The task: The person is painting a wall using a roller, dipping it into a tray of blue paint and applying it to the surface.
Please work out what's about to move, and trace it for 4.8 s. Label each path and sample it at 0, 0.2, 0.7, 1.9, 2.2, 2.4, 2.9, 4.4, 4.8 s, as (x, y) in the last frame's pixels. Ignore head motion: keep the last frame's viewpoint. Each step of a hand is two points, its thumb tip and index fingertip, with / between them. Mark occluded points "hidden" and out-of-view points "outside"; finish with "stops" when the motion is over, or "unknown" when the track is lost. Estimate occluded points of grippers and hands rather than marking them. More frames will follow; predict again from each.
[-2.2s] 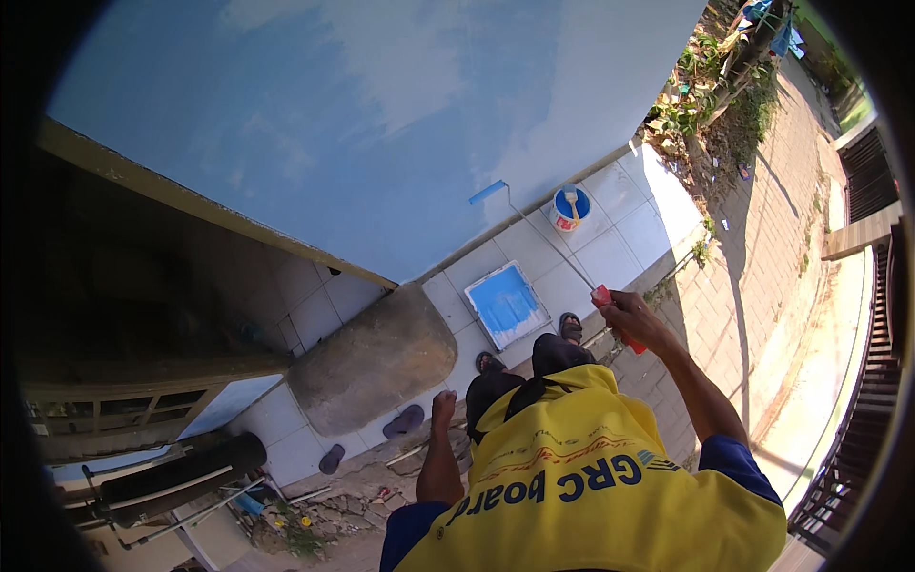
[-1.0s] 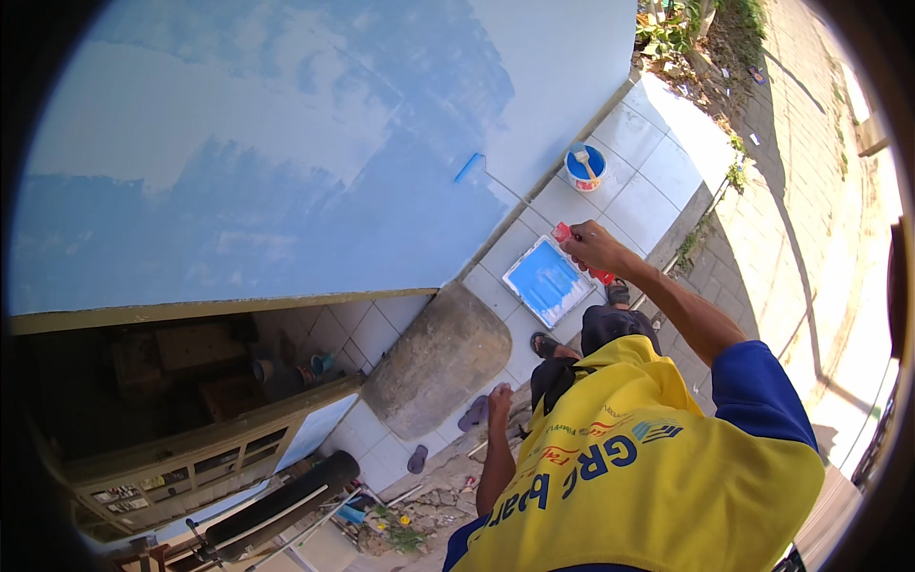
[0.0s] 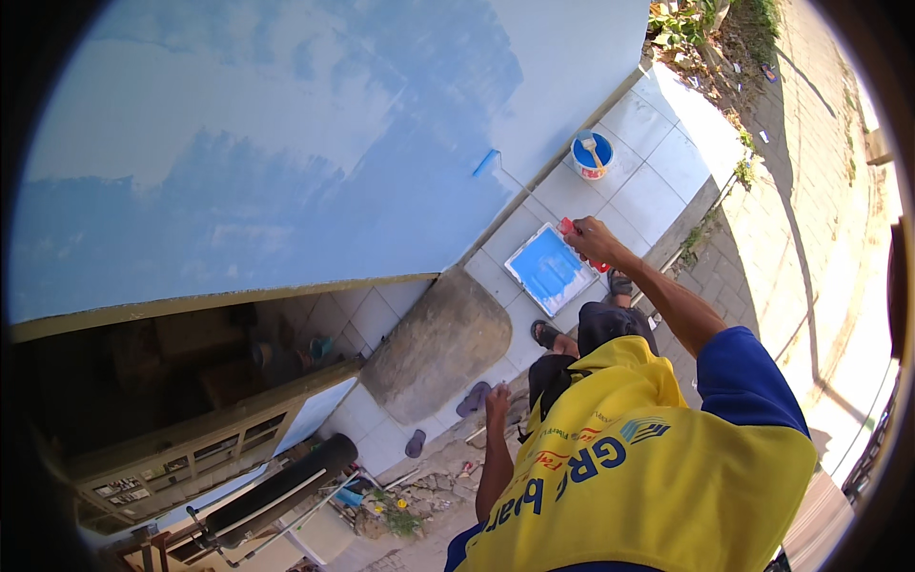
long paint roller with red handle: (538, 200) (540, 198) (536, 200) (559, 274) (561, 280) (561, 280) (558, 286) (565, 275) (572, 284)
left hand: (505, 384)/(507, 384) (508, 396)/(513, 397) (509, 376)/(508, 374) (566, 373)/(547, 377) stops
right hand: (567, 236)/(576, 246) (565, 235)/(571, 243) (575, 244)/(583, 252) (581, 304)/(585, 307) (583, 309)/(588, 312) (583, 313)/(587, 317) (581, 314)/(584, 314) (586, 306)/(589, 310) (595, 317)/(599, 319)

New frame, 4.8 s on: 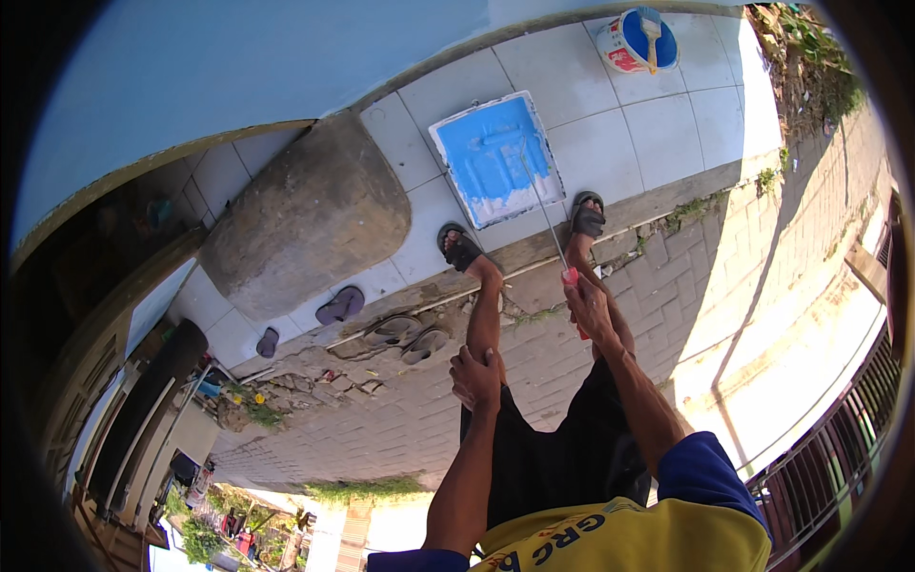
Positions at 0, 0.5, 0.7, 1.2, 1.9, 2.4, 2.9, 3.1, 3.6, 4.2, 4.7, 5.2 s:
long paint roller with red handle: (545, 212) (541, 210) (541, 199) (549, 219) (563, 243) (564, 226) (586, 188) (609, 119) (610, 72) (657, 72) (770, 69) (765, 97)
left hand: (490, 352)/(465, 351) (492, 352)/(466, 351) (492, 351)/(468, 351) (493, 352)/(467, 351) (490, 350)/(463, 347) (494, 349)/(467, 347) (501, 348)/(473, 348) (506, 347)/(478, 347) (516, 343)/(488, 347) (535, 347)/(496, 347) (547, 354)/(502, 344) (544, 351)/(498, 340)
right hand: (569, 286)/(568, 286) (565, 282)/(565, 284) (561, 269)/(562, 270) (572, 293)/(572, 293) (580, 317)/(581, 318) (581, 307)/(582, 303) (620, 282)/(621, 281) (639, 203)/(643, 212) (642, 131)/(646, 148) (703, 165)/(699, 179) (832, 286)/(818, 285) (824, 337)/(809, 312)

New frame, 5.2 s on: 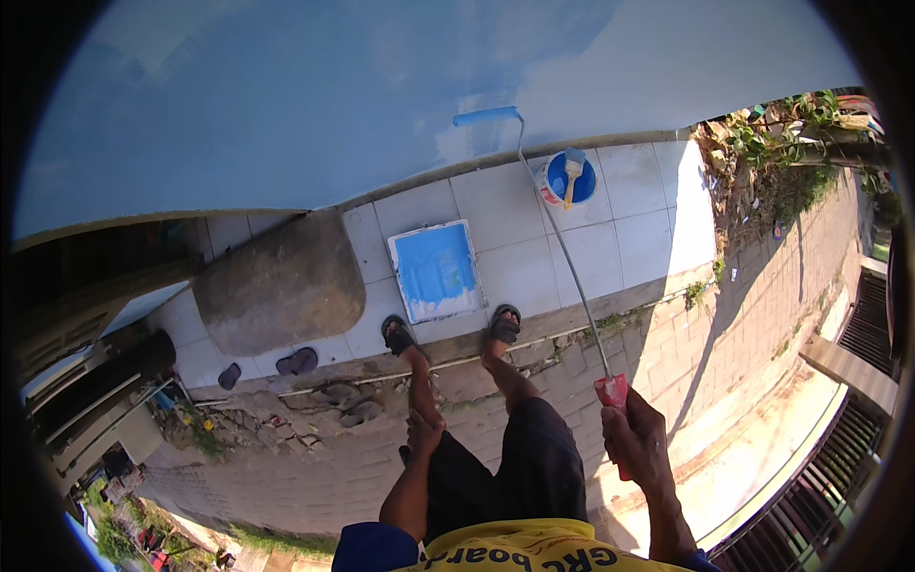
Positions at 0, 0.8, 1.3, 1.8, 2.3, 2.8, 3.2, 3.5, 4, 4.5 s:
long paint roller with red handle: (560, 240) (489, 219) (492, 226) (501, 228) (530, 227) (478, 251) (465, 232) (463, 224) (462, 234) (463, 243)
left hand: (442, 423)/(409, 409) (429, 418)/(405, 411) (426, 417)/(404, 410) (425, 415)/(400, 406) stops
right hand: (607, 407)/(602, 390) (507, 266)/(510, 278) (513, 286)/(515, 299) (534, 334)/(532, 341) (565, 421)/(566, 398) (501, 316)/(503, 322) (480, 274)/(484, 286) (476, 267)/(479, 280) (479, 294)/(482, 305) (492, 349)/(490, 350)

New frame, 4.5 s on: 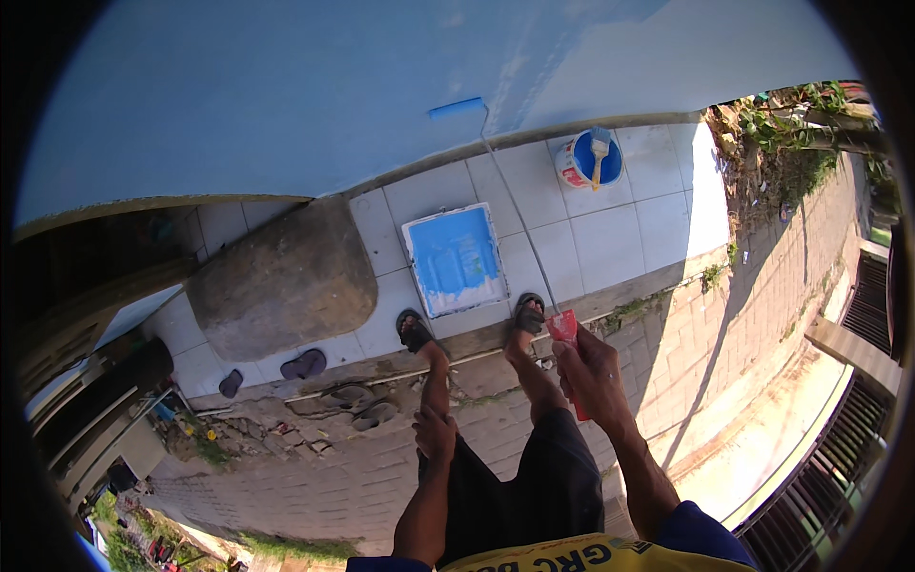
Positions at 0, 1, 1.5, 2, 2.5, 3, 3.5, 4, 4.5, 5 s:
long paint roller with red handle: (522, 220) (579, 271) (538, 205) (535, 193) (561, 195) (621, 197) (659, 187) (618, 179) (561, 181) (577, 201)
left hand: (448, 416)/(423, 410) (433, 400)/(412, 393) (446, 398)/(426, 396) (451, 403)/(431, 400) (448, 401)/(430, 401) (446, 399)/(429, 398) (446, 398)/(428, 397) (451, 400)/(433, 401) (454, 403)/(434, 402) (451, 402)/(428, 397)
right hand: (562, 343)/(555, 344) (618, 470)/(609, 453) (557, 257)/(559, 269) (556, 247)/(558, 261) (602, 290)/(596, 299) (684, 386)/(669, 365) (728, 379)/(710, 368) (685, 290)/(666, 285) (596, 245)/(596, 258) (613, 267)/(602, 269)

